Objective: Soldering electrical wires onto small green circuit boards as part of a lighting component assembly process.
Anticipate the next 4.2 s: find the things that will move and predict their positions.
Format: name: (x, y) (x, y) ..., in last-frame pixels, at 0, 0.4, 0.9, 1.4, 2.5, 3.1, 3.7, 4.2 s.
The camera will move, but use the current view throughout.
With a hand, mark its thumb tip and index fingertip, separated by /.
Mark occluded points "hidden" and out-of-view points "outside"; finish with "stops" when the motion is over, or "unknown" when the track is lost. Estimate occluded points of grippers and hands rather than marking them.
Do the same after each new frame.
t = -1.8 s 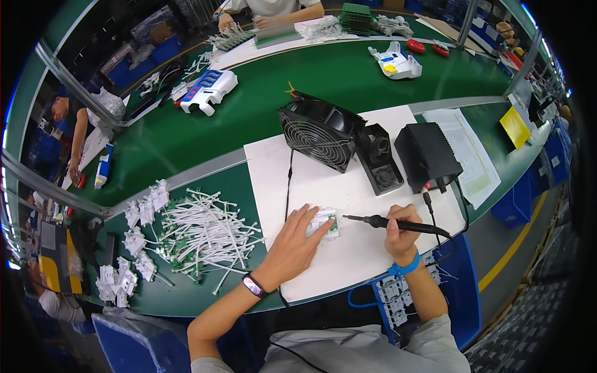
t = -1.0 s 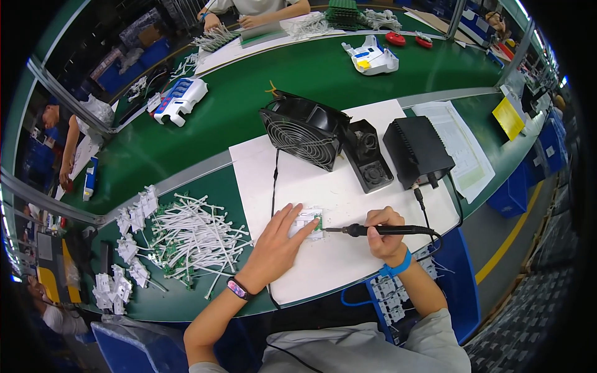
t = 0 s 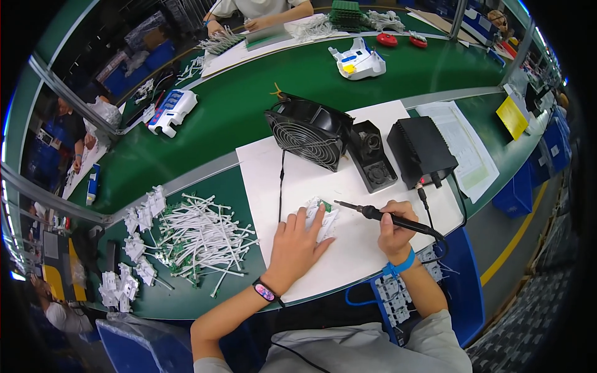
black soldering iron: (386, 217) (374, 220) (363, 221) (360, 227) (369, 222) (371, 225) (402, 162) (384, 147)
left hand: (326, 238)/(322, 208) (324, 243)/(319, 221) stops
right hand: (380, 214)/(383, 210) (373, 215)/(378, 211) (361, 217)/(366, 213) (360, 219)/(366, 217) (375, 214)/(380, 214) (379, 218)/(385, 216) (411, 150)/(412, 156) (382, 139)/(383, 140)

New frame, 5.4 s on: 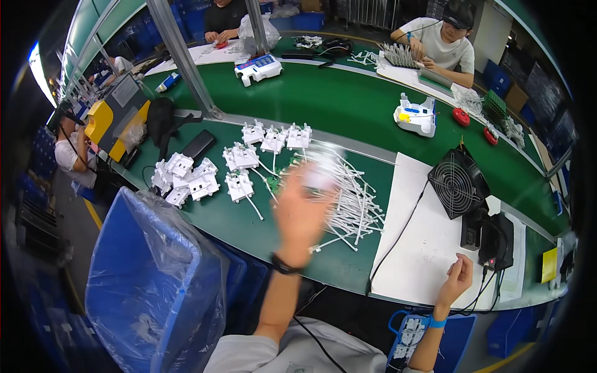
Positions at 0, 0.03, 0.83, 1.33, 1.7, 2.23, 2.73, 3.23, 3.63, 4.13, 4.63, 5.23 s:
white plastic housing with green circuit board: (322, 168) (287, 161) (272, 150) (288, 137) (273, 131) (271, 130) (279, 129) stops
bunch of wired white plastic housings: (240, 169) (240, 169) (240, 169) (240, 169) (235, 168) (232, 166) (235, 164) (234, 162) (234, 162) (235, 163) (233, 163) (235, 157)
left hand: (336, 186)/(314, 169) (307, 178)/(285, 164) (275, 164)/(252, 146) (263, 185)/(243, 173) (251, 194)/(240, 186) (261, 177)/(249, 172) (259, 172)/(251, 173) (260, 167)/(251, 170) (255, 171)/(249, 171) (252, 169)/(250, 168) (248, 167)/(244, 163) (236, 168)/(234, 167)
right hand: (460, 260)/(457, 256) (457, 257)/(454, 254) (273, 165)/(267, 182) (281, 149)/(281, 164) (266, 133)/(268, 148) (264, 149)/(277, 134) (261, 167)/(270, 153) (260, 157)/(268, 159) (278, 139)/(281, 138) (298, 140)/(298, 139) (292, 138)/(294, 138) (290, 134)/(292, 133)

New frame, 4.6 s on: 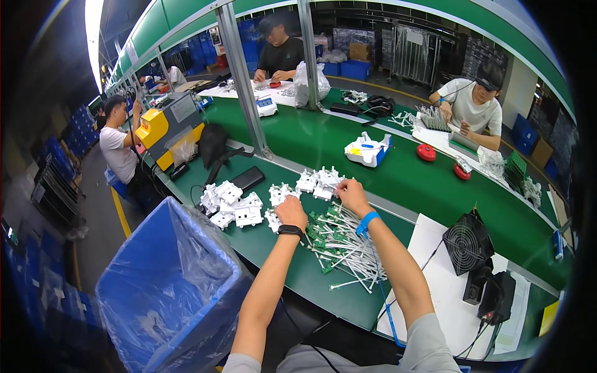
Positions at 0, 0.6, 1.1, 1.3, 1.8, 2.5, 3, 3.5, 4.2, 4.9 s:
bunch of wired white plastic housings: (319, 184) (321, 184) (321, 184) (320, 183) (320, 183) (318, 182) (316, 181) (319, 180) (371, 146) hidden
bunch of wired white plastic housings: (282, 200) (285, 195) (290, 208) (290, 209) (290, 208) (292, 205) (291, 206) (292, 204) (287, 199) (406, 360)
left hand: (294, 207)/(291, 203) (284, 205)/(282, 204) (287, 225)/(286, 222) (285, 232)/(284, 226) (289, 225)/(288, 219) (298, 221)/(294, 218) (303, 221)/(298, 222) (287, 206)/(291, 213) (266, 174)/(273, 192) (405, 316)/(389, 337)
right hand: (336, 189)/(338, 189) (336, 185)/(337, 184) (335, 187)/(336, 185) (335, 187)/(336, 186) (336, 188)/(337, 186) (332, 180)/(329, 184) (326, 182)/(322, 187) (333, 167)/(327, 169) (382, 122)/(373, 121) unknown

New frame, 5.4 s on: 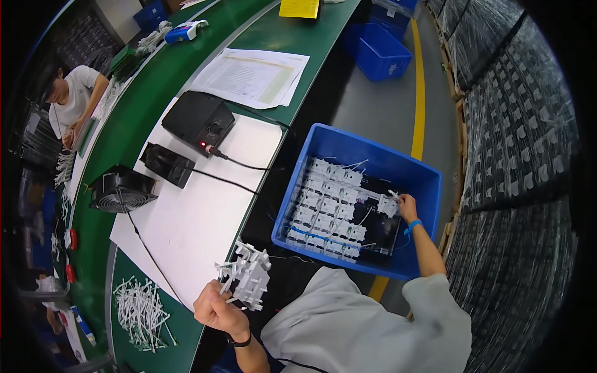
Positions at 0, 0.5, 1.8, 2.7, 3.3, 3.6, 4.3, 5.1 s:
bunch of wired white plastic housings: (246, 275) (257, 275) (263, 277) (255, 276) (256, 275) (259, 275) stops
white plastic housing with green circuit board: hidden hidden (368, 215) (371, 209) (371, 209) (374, 207) (367, 200) (358, 199)
left hand: (205, 290)/(225, 298) (223, 301)/(234, 310) (231, 294)/(247, 303) (229, 290)/(245, 299) (230, 290)/(247, 300) (231, 290)/(248, 302) (235, 284)/(251, 295) (237, 282)/(251, 296)
right hand: (400, 197)/(398, 197) (369, 210)/(375, 204) (368, 225)/(369, 216) (358, 219)/(357, 215) (367, 216)/(368, 212) (367, 209)/(385, 210) (364, 207)/(373, 193) (360, 205)/(361, 189)

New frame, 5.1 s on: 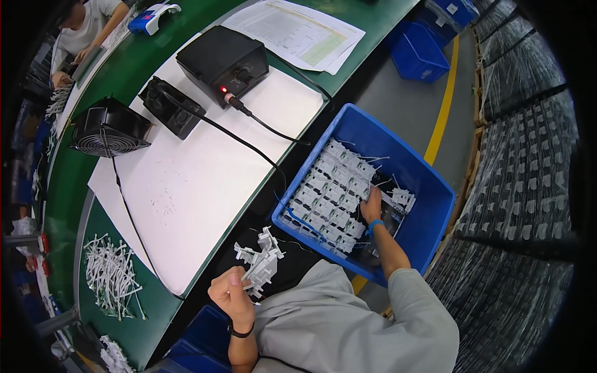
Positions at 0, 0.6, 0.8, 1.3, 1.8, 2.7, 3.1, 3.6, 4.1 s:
right hand: (367, 200)/(372, 185) (365, 197)/(373, 184) (375, 200)/(389, 195) (364, 208)/(384, 200) (364, 208)/(381, 208) (372, 200)/(383, 196) (369, 197)/(377, 184) (371, 200)/(378, 187) (375, 198)/(382, 186)

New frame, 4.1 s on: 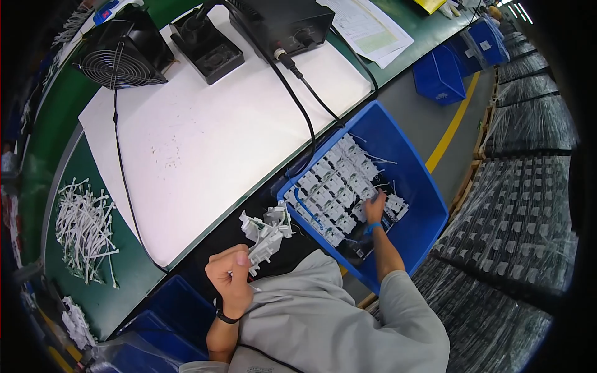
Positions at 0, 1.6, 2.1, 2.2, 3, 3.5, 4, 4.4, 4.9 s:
bunch of wired white plastic housings: (266, 234) (278, 243) (281, 242) (275, 241) (273, 241) (273, 235) (270, 238) (267, 237) (264, 239)
white plastic housing with green circuit board: hidden (392, 203) (401, 209) (401, 209) (364, 239) (364, 242) (354, 251) (354, 254) (346, 245)
left hand: (243, 249)/(243, 267) (269, 267)/(264, 287) (262, 260)/(254, 280) (257, 258)/(251, 279) (246, 260)/(243, 276) (242, 252)/(238, 272) (237, 254)/(237, 273) (227, 257)/(234, 268) (222, 257)/(224, 278)
right hand: (370, 198)/(378, 188) (383, 202)/(390, 192) (404, 206)/(404, 205) (405, 209)/(405, 207) (366, 243)/(366, 242) (359, 242)/(369, 231) (349, 253)/(354, 243) (352, 258)/(356, 245) (343, 253)/(347, 239)

